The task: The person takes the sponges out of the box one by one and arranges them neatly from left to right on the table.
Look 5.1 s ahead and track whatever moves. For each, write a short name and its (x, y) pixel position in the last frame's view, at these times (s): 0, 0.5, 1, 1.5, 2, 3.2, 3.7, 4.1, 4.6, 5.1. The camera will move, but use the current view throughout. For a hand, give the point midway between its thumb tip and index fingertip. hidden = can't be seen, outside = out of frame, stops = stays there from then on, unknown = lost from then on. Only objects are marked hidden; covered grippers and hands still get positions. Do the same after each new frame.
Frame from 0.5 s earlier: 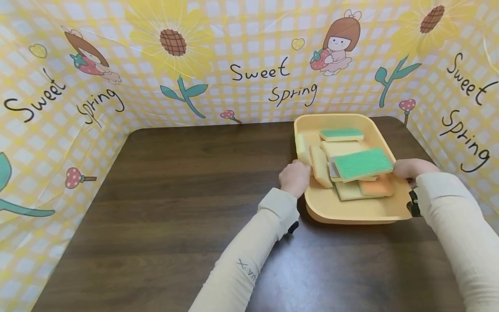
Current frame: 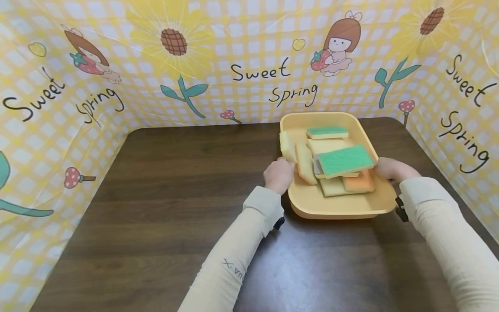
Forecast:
yellow plastic tray: (336, 166) (327, 165) (317, 166) (313, 166) (306, 166) (288, 165) (286, 165) (282, 166) stops
green-topped sponge: (345, 161) (336, 161) (327, 161) (322, 161) (315, 161) (297, 160) (295, 161) (291, 161) stops
gray-topped wavy sponge: (319, 166) (311, 165) (301, 166) (297, 166) (290, 166) (273, 166) (271, 167) (267, 168) stops
orange-topped yellow sponge: (306, 164) (298, 164) (289, 164) (284, 164) (278, 164) (262, 164) (260, 164) (256, 164) stops
left hand: (280, 165) (272, 165) (262, 166) (256, 165) (249, 165) (234, 166) (234, 168) (230, 169) (225, 169) (225, 172)

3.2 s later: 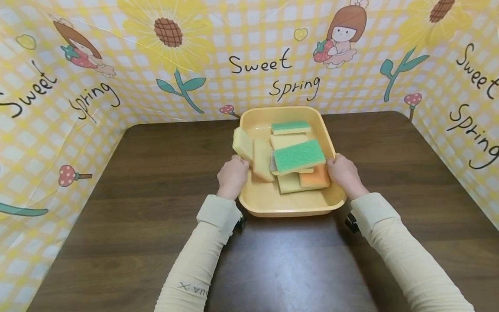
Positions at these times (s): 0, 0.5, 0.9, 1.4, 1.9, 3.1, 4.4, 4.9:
green-topped sponge: (299, 157) (297, 157) (292, 158) (290, 158) (289, 158) (287, 159) (336, 113) (330, 130)
gray-topped wavy sponge: (274, 163) (272, 163) (267, 165) (266, 165) (266, 165) (284, 161) stops
orange-topped yellow sponge: (263, 160) (261, 161) (256, 161) stops
left hand: (233, 163) (234, 165) (229, 166) (224, 166) stops
right hand: (323, 162) (321, 161) (316, 162) (315, 162) (314, 161) (294, 146) (342, 124) (330, 139)

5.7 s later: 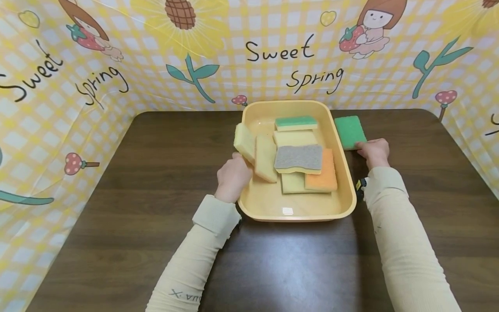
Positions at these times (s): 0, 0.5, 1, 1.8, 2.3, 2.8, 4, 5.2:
gray-topped wavy sponge: (299, 159) (299, 159) (299, 159) (299, 159) (299, 159) (299, 159) (299, 160) (321, 133)
right hand: (349, 144) (347, 143) (346, 142) (353, 138) (336, 126) (308, 149) (306, 155) (330, 137)

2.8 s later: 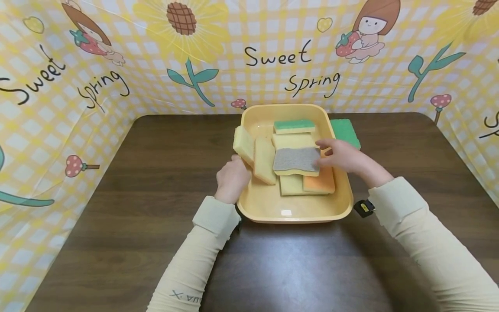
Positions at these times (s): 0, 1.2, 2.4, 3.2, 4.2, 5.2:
gray-topped wavy sponge: (296, 160) (298, 162) (319, 135) (372, 125) (373, 133) (370, 133)
right hand: (306, 151) (304, 157) (328, 139) (371, 135) (373, 142) (369, 142)

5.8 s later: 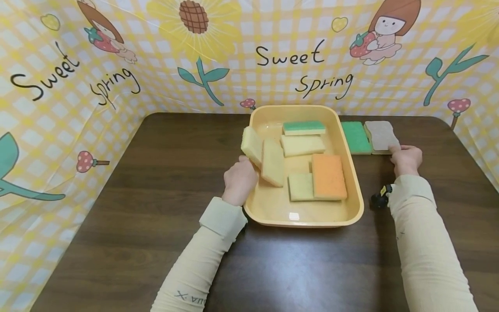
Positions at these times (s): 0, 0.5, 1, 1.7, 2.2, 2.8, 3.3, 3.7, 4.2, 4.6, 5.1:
orange-topped yellow sponge: (272, 163) (272, 163) (272, 163) (272, 163) (272, 163) (272, 163) (272, 163) (273, 166) (275, 164) (279, 163) (285, 163)

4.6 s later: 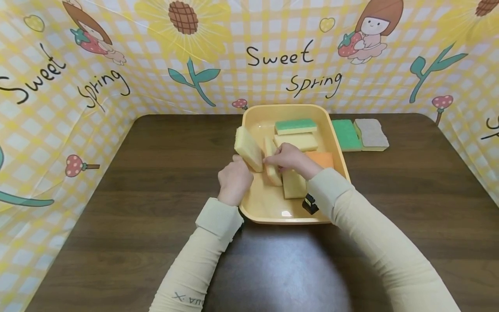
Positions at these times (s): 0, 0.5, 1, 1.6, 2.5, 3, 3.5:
orange-topped yellow sponge: (272, 162) (278, 161) (281, 160) (284, 153) (324, 132) (358, 123) hidden
right hand: (264, 161) (273, 161) (283, 159) (286, 156) (328, 134) (359, 126) unknown

